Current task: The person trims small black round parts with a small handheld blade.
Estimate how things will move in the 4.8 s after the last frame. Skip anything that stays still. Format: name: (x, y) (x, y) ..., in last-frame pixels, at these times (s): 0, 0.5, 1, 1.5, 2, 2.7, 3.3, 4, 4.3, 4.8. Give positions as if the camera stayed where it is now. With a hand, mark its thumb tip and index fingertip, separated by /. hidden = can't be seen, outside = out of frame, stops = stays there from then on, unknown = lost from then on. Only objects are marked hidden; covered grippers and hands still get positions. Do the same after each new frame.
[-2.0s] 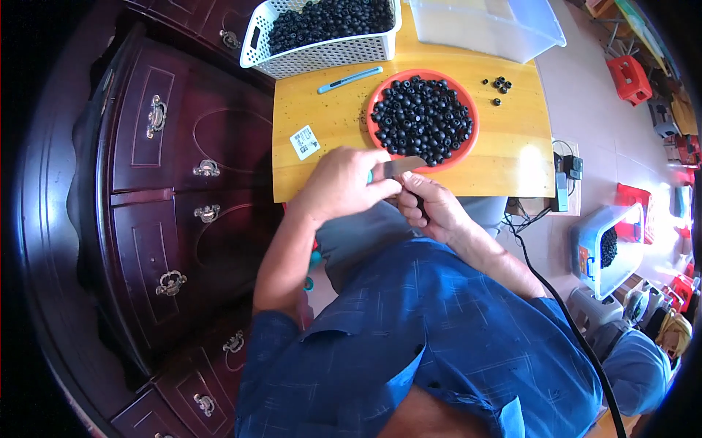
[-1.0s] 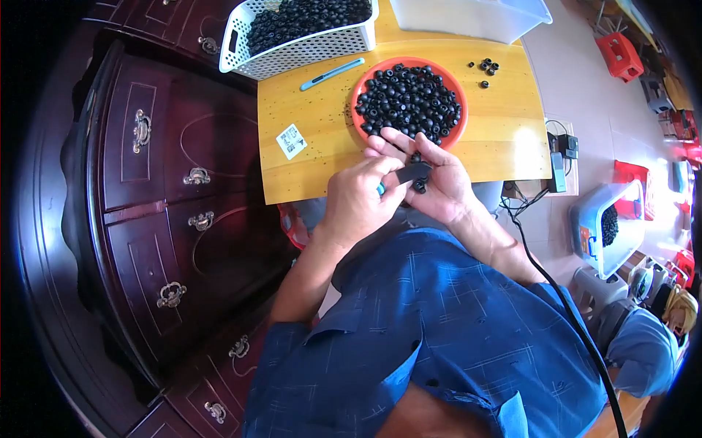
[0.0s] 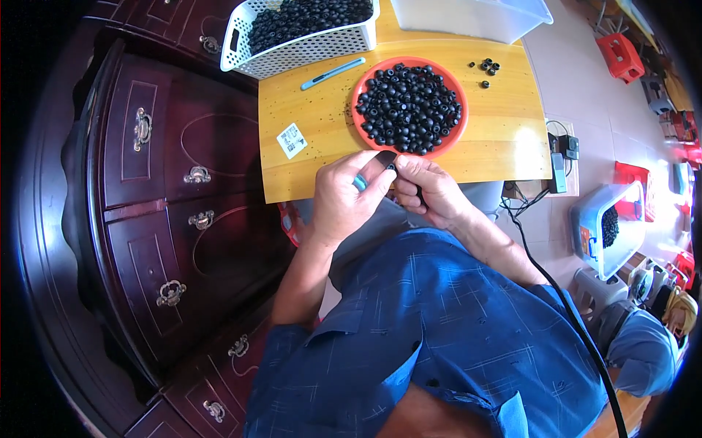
small knife with teal handle: (369, 174) (381, 188) (382, 174) (383, 178) (384, 180) (372, 177) (346, 113) (384, 180) (367, 175) (379, 186)
handful of small black round parts: (420, 196) (424, 198) hidden hidden hidden hidden (425, 177) (420, 181) (415, 187) hidden
small black round part: (392, 168) (399, 163) (401, 181) (396, 188) hidden hidden hidden hidden hidden hidden
left hand: (390, 171)/(376, 175) (398, 170)/(393, 166) (420, 198)/(385, 172) (418, 202)/(381, 177) (419, 198)/(381, 181) (396, 182)/(386, 170) (374, 122)/(362, 101) (396, 176)/(397, 157) (389, 177)/(371, 180) (392, 181)/(384, 166)
right hand: (401, 158)/(390, 171) (410, 153)/(410, 167) (407, 168)/(377, 168) (404, 179)/(377, 175) (407, 171)/(391, 168) (400, 162)/(395, 182) (431, 139)/(398, 137) (413, 137)/(377, 135) (408, 150)/(394, 168) (402, 153)/(405, 168)

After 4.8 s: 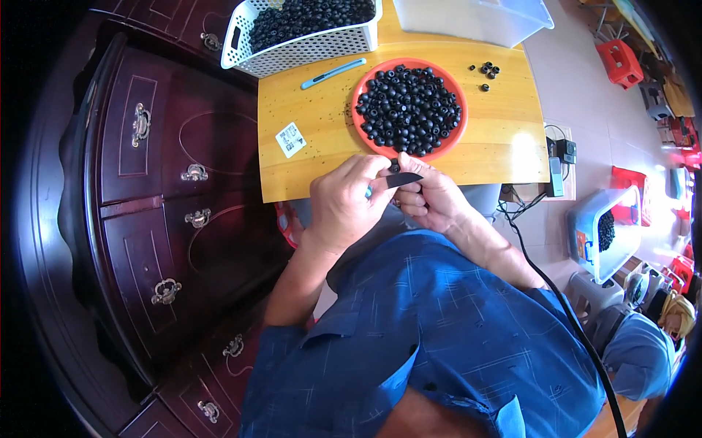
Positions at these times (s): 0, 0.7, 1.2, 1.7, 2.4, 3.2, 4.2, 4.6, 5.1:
small knife with teal handle: (378, 186) (376, 184) (373, 185) (372, 196) (378, 171) (385, 170) (377, 169) (381, 171) (333, 105)
left hand: (392, 181)/(384, 167) (374, 176)/(381, 161) (381, 177)/(386, 162) (391, 175)/(391, 161) (414, 187)/(385, 161) (417, 183)/(387, 169) (414, 185)/(383, 168) (412, 183)/(384, 169) (361, 112)/(339, 114)
right hand: (402, 154)/(405, 169) (398, 154)/(392, 174) (399, 157)/(396, 173) (401, 158)/(405, 170) (408, 163)/(381, 171) (403, 178)/(380, 175) (398, 167)/(377, 167) (398, 167)/(383, 171) (400, 162)/(383, 177)

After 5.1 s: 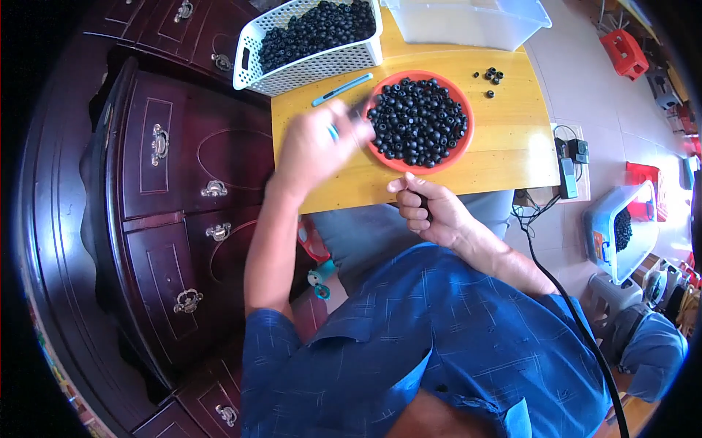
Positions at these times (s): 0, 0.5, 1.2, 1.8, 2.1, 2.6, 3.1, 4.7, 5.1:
small knife with teal handle: (341, 123) (393, 185) (389, 188) (383, 188) (383, 189) (378, 180) (392, 179) (355, 145) (384, 167)
handful of small black round parts: (424, 206) (434, 191) (426, 201) hidden hidden hidden hidden (431, 203) (436, 187)
small black round part: hidden hidden hidden hidden (402, 172) (409, 171) (408, 185) hidden hidden
left hand: (368, 128)/(348, 131) (413, 184)/(408, 158) (399, 185)/(400, 171) (400, 184)/(398, 171) (401, 181)/(400, 163) (414, 184)/(389, 174) (425, 193)/(397, 178) (365, 158)/(347, 158) (407, 170)/(399, 150)
right hand: (410, 173)/(394, 189) (436, 144)/(399, 144) (416, 165)/(404, 180) (410, 169)/(413, 181) (412, 169)/(414, 177) (421, 165)/(417, 172) (422, 174)/(405, 180) (410, 167)/(394, 183) (433, 144)/(400, 148)

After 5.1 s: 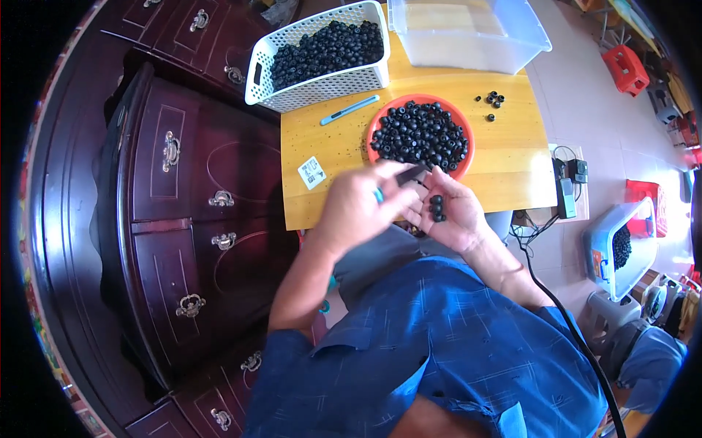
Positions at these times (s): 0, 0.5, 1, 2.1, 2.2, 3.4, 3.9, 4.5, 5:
small knife with teal handle: (388, 187) (421, 211) (399, 199) (391, 218) (390, 218) (402, 208) (401, 207) (369, 186) (360, 160)
handful of small black round parts: (437, 208) (436, 223) (431, 217) hidden hidden hidden hidden hidden (437, 214)
small black round part: hidden hidden hidden (413, 192) (412, 192) (414, 215) hidden hidden hidden
left hand: (410, 191)/(403, 172) (432, 221)/(424, 197) (415, 193)/(408, 185) (414, 199)/(409, 187) (414, 199)/(410, 187) (431, 224)/(407, 207) (426, 217)/(402, 206) (380, 205)/(361, 198) (383, 166)/(371, 153)
right hand: (436, 167)/(404, 170) (427, 176)/(397, 180) (431, 176)/(410, 181) (425, 189)/(423, 198) (424, 189)/(423, 198) (427, 210)/(400, 205) (429, 204)/(420, 203) (417, 195)/(407, 209) (438, 166)/(402, 174)

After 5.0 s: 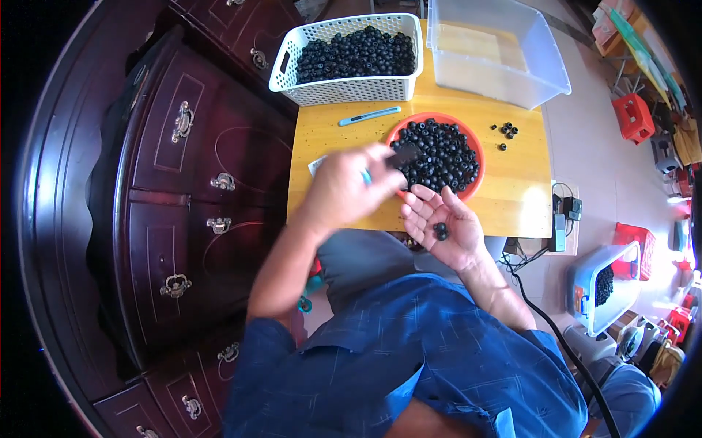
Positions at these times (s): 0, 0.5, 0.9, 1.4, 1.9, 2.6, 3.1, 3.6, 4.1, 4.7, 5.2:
small knife with teal handle: (380, 168) (427, 234) (399, 214) (389, 226) (405, 232) (408, 213) (407, 215) (408, 227) (401, 222) (330, 86) (429, 238)
left hand: (401, 177)/(391, 162) (436, 245)/(431, 227) (417, 216)/(409, 205) (419, 225)/(416, 207) (421, 213)/(418, 203) (433, 233)/(415, 208) (430, 229)/(409, 212) (431, 242)/(407, 224) (422, 223)/(418, 209) (363, 91)/(342, 75) (438, 241)/(437, 224)
right hand: (448, 186)/(414, 187) (444, 192)/(409, 196) (428, 197)/(413, 201) (430, 208)/(422, 223) (432, 203)/(427, 210) (434, 210)/(417, 215) (434, 215)/(413, 215) (427, 225)/(420, 223) (432, 206)/(429, 222) (444, 197)/(420, 207) (448, 188)/(413, 191)

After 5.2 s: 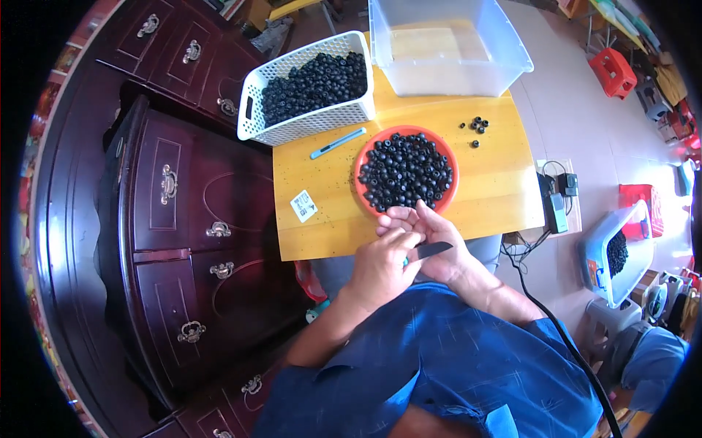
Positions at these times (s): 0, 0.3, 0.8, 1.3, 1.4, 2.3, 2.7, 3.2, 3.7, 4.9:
small knife with teal handle: (412, 255) (398, 238) (397, 241) (395, 245) (394, 248) (383, 222) (390, 226) (396, 227) (395, 226) (388, 234)
left hand: (422, 256)/(418, 240) (412, 237)/(411, 215) (405, 235)/(409, 215) (408, 227)/(409, 218) (406, 228)/(406, 220) (413, 231)/(390, 216) (417, 236)/(390, 224) (422, 239)/(393, 228) (420, 234)/(391, 228) (403, 229)/(400, 215)
right hand: (424, 201)/(389, 212) (425, 213)/(401, 218) (420, 217)/(407, 213) (419, 212)/(406, 215) (419, 212)/(406, 214) (422, 205)/(413, 201) (420, 216)/(411, 221) (421, 224)/(411, 224) (418, 227)/(409, 220) (415, 218)/(406, 217)

